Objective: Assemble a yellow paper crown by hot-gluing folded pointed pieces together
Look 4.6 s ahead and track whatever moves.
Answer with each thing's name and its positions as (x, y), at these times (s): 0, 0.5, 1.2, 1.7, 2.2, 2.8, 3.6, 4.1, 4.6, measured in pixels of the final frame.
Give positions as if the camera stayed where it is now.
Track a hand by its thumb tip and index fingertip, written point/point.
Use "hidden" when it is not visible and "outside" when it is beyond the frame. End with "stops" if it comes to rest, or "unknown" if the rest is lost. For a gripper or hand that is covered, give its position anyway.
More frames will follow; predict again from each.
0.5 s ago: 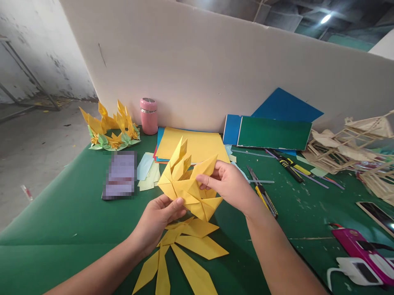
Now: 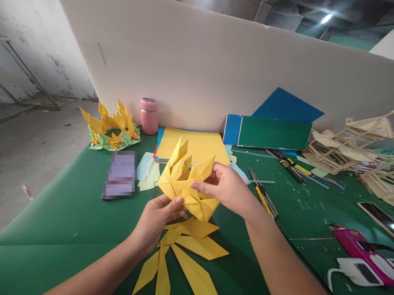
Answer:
yellow paper crown: (188, 185) (188, 186) (188, 185) (186, 180) (185, 173) (187, 172) (184, 178) (185, 178) (178, 175)
pink hot glue gun: hidden hidden hidden (248, 194) (248, 194) (248, 194) (248, 194) (238, 185) (247, 178)
folded yellow pointed paper piece: (202, 170) (204, 169) (206, 169) (206, 168) (202, 171) (195, 189) hidden hidden hidden
left hand: (186, 196)/(186, 201) (188, 199)/(183, 208) (188, 198)/(183, 208) (188, 198)/(182, 209) (184, 195)/(185, 194) (169, 184)/(171, 185) (160, 189)/(161, 174) (173, 207)/(163, 174) (161, 199)/(155, 184)
right hand: (190, 183)/(190, 171) (193, 182)/(193, 163) (194, 184)/(198, 159) (193, 188)/(192, 160) (190, 188)/(186, 157) (204, 192)/(197, 169) (231, 180)/(228, 177) (241, 197)/(244, 193) (246, 192)/(247, 185)

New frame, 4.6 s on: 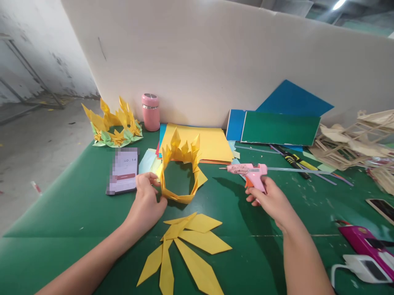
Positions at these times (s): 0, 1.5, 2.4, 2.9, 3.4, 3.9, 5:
pink hot glue gun: (250, 173) (226, 187) (226, 186) (228, 185) (230, 185) (231, 183) (242, 183)
folded yellow pointed paper piece: (177, 228) (179, 195) (176, 192) (172, 188) (169, 186) (169, 186) (183, 209)
left hand: (163, 194)/(158, 179) (178, 195)/(175, 186) (173, 191)/(172, 182) (169, 188)/(168, 178) (167, 187)/(165, 176) (168, 186)/(165, 176) (180, 200)/(180, 189)
right hand: (249, 188)/(250, 180) (222, 199)/(218, 207) (224, 198)/(225, 205) (226, 196)/(224, 203) (228, 194)/(231, 205) (229, 192)/(225, 195) (221, 179)/(216, 188)

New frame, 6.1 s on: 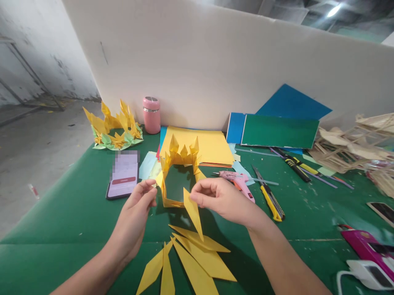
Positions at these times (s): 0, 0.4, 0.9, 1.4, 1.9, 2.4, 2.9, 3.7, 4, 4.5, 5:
yellow paper crown: (180, 170) (184, 172) (183, 179) (177, 177) (176, 176) stops
folded yellow pointed paper piece: (193, 211) (209, 196) (211, 164) (191, 178) (189, 178) (189, 177) (188, 178) (187, 180) stops
left hand: (159, 186)/(157, 182) (170, 191)/(178, 184) (184, 207)/(185, 198) (185, 204)/(183, 195) (186, 203)/(183, 194) (184, 203)/(182, 195) (185, 203)/(182, 196) (185, 201)/(183, 194) (185, 201)/(184, 193) (185, 200)/(184, 192) (186, 202)/(183, 196)
right hand: (189, 196)/(193, 204) (204, 179)/(209, 187) (217, 158)/(218, 163) (198, 175)/(199, 184) (195, 175)/(197, 184) (193, 176)/(194, 186) (191, 178)/(192, 187) (182, 197)/(187, 183) (187, 197)/(190, 182) (186, 196)/(191, 177) (186, 195)/(193, 175)

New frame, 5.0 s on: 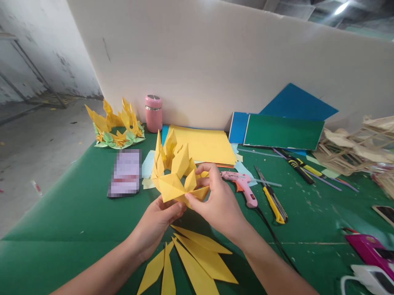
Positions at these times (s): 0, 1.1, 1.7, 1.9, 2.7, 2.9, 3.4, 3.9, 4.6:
yellow paper crown: (179, 174) (178, 173) (184, 160) (181, 157) stops
pink hot glue gun: (241, 183) (241, 183) (241, 183) (241, 183) (241, 182) (246, 178) (254, 174) (230, 189) (224, 192)
folded yellow pointed paper piece: (204, 242) (204, 242) (204, 242) (204, 242) (209, 232) (201, 211) (186, 191) (165, 193) (165, 189)
left hand: (188, 202)/(185, 196) (186, 201)/(182, 197) (173, 192)/(171, 183) (166, 190)/(163, 182) (190, 227)/(194, 233) (187, 221)/(181, 219) (184, 201)/(183, 187) (185, 201)/(178, 190) (176, 188)/(175, 189)
right hand: (188, 195)/(195, 175) (189, 198)/(189, 164) (180, 191)/(193, 156) (203, 184)/(209, 165) (248, 192)/(243, 190) (252, 188)/(247, 187) (240, 186)/(242, 185) (224, 203)/(217, 204) (220, 205)/(215, 207)

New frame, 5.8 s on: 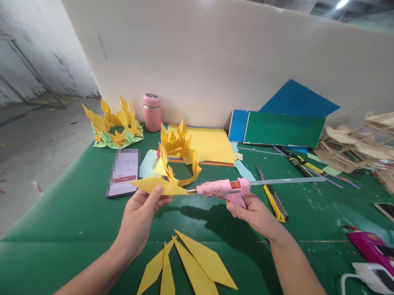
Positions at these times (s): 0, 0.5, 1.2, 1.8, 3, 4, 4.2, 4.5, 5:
yellow paper crown: (179, 157) (179, 157) (179, 157) (179, 157) (179, 157) (175, 159) (175, 166) (179, 170) (179, 173)
pink hot glue gun: (227, 189) (231, 188) (240, 174) (239, 178) (239, 182) stops
folded yellow pointed paper piece: (158, 186) (158, 186) (167, 192) (170, 197) (179, 202) (184, 189) (198, 179) (217, 151) (197, 161)
left hand: (168, 184)/(165, 186) (166, 182)/(162, 184) (173, 189)/(169, 186) (173, 191)/(172, 184) (184, 206)/(167, 206) (173, 191)/(174, 183) (174, 191)/(176, 181) (176, 194)/(174, 179) (175, 192)/(172, 176)
right hand: (223, 202)/(226, 213) (228, 201)/(238, 214) (239, 180)/(244, 183) (240, 182)/(243, 188) (180, 201)/(180, 199) (189, 179)/(191, 183) (204, 166)/(206, 173) (222, 149)/(226, 156) (198, 163)/(204, 170)

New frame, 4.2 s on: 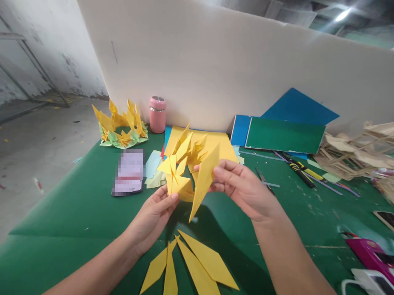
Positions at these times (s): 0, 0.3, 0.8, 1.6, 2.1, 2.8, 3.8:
folded yellow pointed paper piece: (205, 179) (223, 153) (203, 162) (202, 163) (200, 164) (201, 167) (203, 176)
right hand: (211, 167)/(212, 173) (228, 151)/(231, 158) (205, 163)/(209, 171) (202, 166)/(207, 172) (200, 166)/(206, 173) (187, 183)/(197, 172) (188, 189)/(187, 186)

